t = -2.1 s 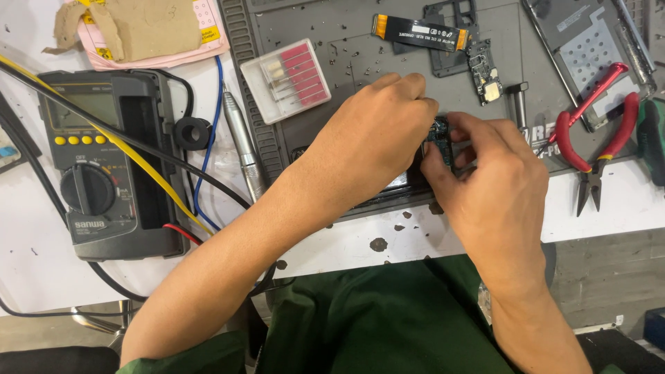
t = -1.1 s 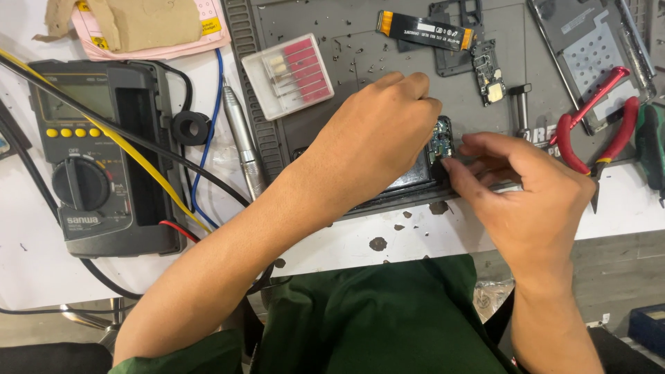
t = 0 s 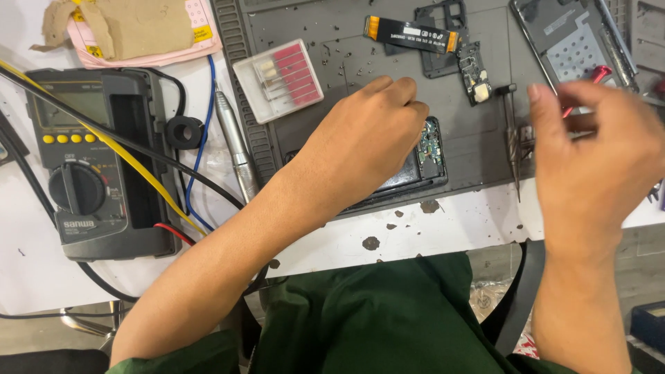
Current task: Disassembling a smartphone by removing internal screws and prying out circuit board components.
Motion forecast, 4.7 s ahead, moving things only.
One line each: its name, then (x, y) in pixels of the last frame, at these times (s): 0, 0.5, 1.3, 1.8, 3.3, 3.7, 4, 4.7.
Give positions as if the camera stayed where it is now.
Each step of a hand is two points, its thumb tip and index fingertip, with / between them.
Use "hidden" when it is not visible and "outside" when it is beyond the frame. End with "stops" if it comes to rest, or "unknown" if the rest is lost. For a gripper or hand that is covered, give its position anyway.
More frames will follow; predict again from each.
silver precision screwdriver with black cap: (512, 140) (512, 140) (501, 174) (493, 163) (487, 182) (506, 173) (496, 182) (547, 167)
opened black smartphone body: (395, 179) (397, 179) (410, 181) (408, 166) (403, 170) (379, 155) (406, 193) (412, 190)
left hand: (378, 124)/(385, 150) (405, 123)/(388, 149) (432, 166)/(462, 159) (454, 181)/(472, 163) (419, 207)/(422, 185) (394, 239)/(398, 229) (406, 169)/(402, 173) (408, 162)/(410, 167)
right hand: (532, 90)/(552, 96) (489, 135)/(519, 119) (486, 179)/(554, 165) (472, 171)/(531, 156) (497, 192)/(525, 171) (481, 179)/(535, 159) (490, 191)/(536, 171) (532, 162)/(655, 145)

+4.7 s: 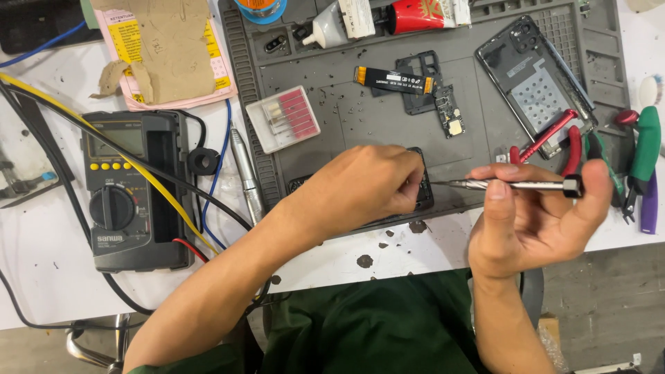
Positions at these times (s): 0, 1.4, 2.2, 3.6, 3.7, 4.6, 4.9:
silver precision screwdriver with black cap: (509, 185) (435, 187) (425, 188) (505, 178) (567, 180) (502, 163) (470, 142)
opened black smartphone body: (400, 208) (380, 210) (397, 206) (389, 219) (411, 209) (368, 193) (364, 193)
left hand: (396, 183)/(397, 187) (415, 189)/(436, 167) (424, 195)/(443, 178) (412, 187)/(403, 177) (412, 177)/(403, 181) (356, 119)/(369, 117) (356, 126)/(373, 122)
right hand: (501, 182)/(592, 165) (434, 201)/(460, 172) (459, 192)/(475, 173) (446, 187)/(495, 162) (479, 189)/(567, 173) (482, 153)/(481, 146) (420, 183)/(429, 167)

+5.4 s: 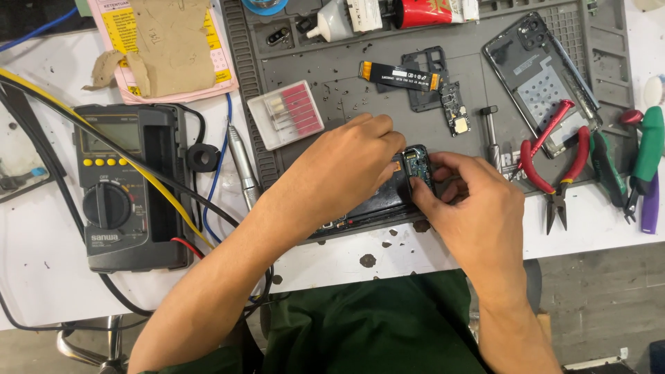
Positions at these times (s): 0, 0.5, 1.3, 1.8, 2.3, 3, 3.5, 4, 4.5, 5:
small green circuit board: (418, 169) (418, 172) (411, 159) (411, 158) (409, 160) (413, 167) (414, 166) (415, 167) (417, 165) (422, 162)
opened black smartphone body: (376, 197) (374, 205) (378, 199) (380, 200) (384, 200) (389, 201) (389, 203) (388, 205) (380, 202) (379, 202)
left hand: (393, 169)/(383, 161) (391, 167)/(385, 162) (390, 161)/(380, 163) (374, 154)/(382, 161) (375, 157)/(383, 162) (384, 161)/(390, 160) (388, 160)/(387, 164) (393, 168)/(388, 160) (403, 158)/(399, 152) (414, 160)/(402, 147)
right hand: (419, 184)/(429, 162) (417, 181)/(431, 161) (418, 169)/(429, 153) (409, 171)/(428, 151) (404, 174)/(423, 156) (424, 180)/(431, 156) (428, 176)/(432, 175) (428, 180)/(430, 184) (436, 178)/(432, 181) (433, 167)/(437, 170)

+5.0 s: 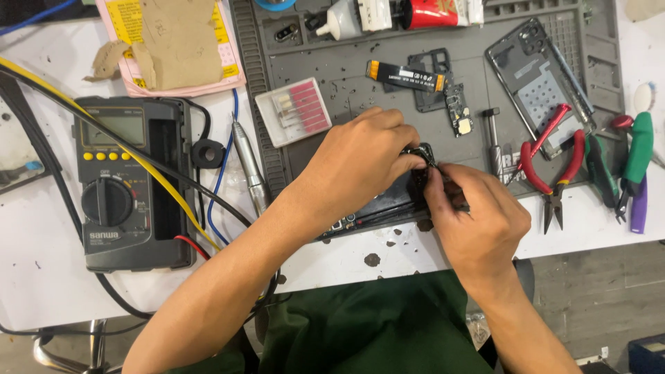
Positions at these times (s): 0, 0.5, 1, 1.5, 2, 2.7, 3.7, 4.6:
small green circuit board: (428, 161) (432, 156) (432, 135) (430, 137) (429, 154) (437, 148) (430, 146) (479, 164)
left hand: (419, 159)/(408, 147) (410, 147)/(399, 156) (406, 146)/(406, 150) (407, 143)/(415, 130) (413, 146)/(416, 142) (409, 147)/(406, 150) (415, 150)/(408, 154) (413, 141)/(415, 145)
right hand: (439, 166)/(444, 169) (446, 153)/(452, 154) (445, 132)/(450, 125) (442, 133)/(444, 126) (450, 150)/(442, 159) (436, 150)/(438, 137) (434, 143)/(438, 134) (492, 170)/(497, 152)

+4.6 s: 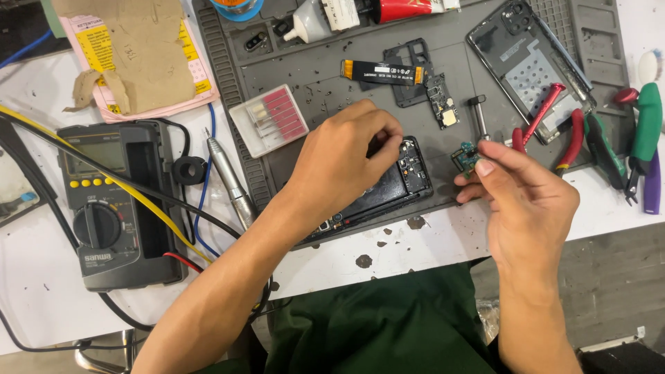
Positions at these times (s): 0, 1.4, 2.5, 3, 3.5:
small green circuit board: (467, 158) (592, 202) outside (582, 196) (446, 177)
opened black smartphone body: (374, 193) (378, 186) (397, 187) (377, 184) (380, 182)
left hand: (393, 140)/(396, 144) (390, 130)/(391, 133) (409, 172)/(411, 149) (385, 217)/(383, 172) (384, 213)/(386, 159)
right hand: (480, 164)/(485, 144) (569, 176)/(578, 176) outside (591, 195)/(595, 174) (479, 189)/(487, 176)

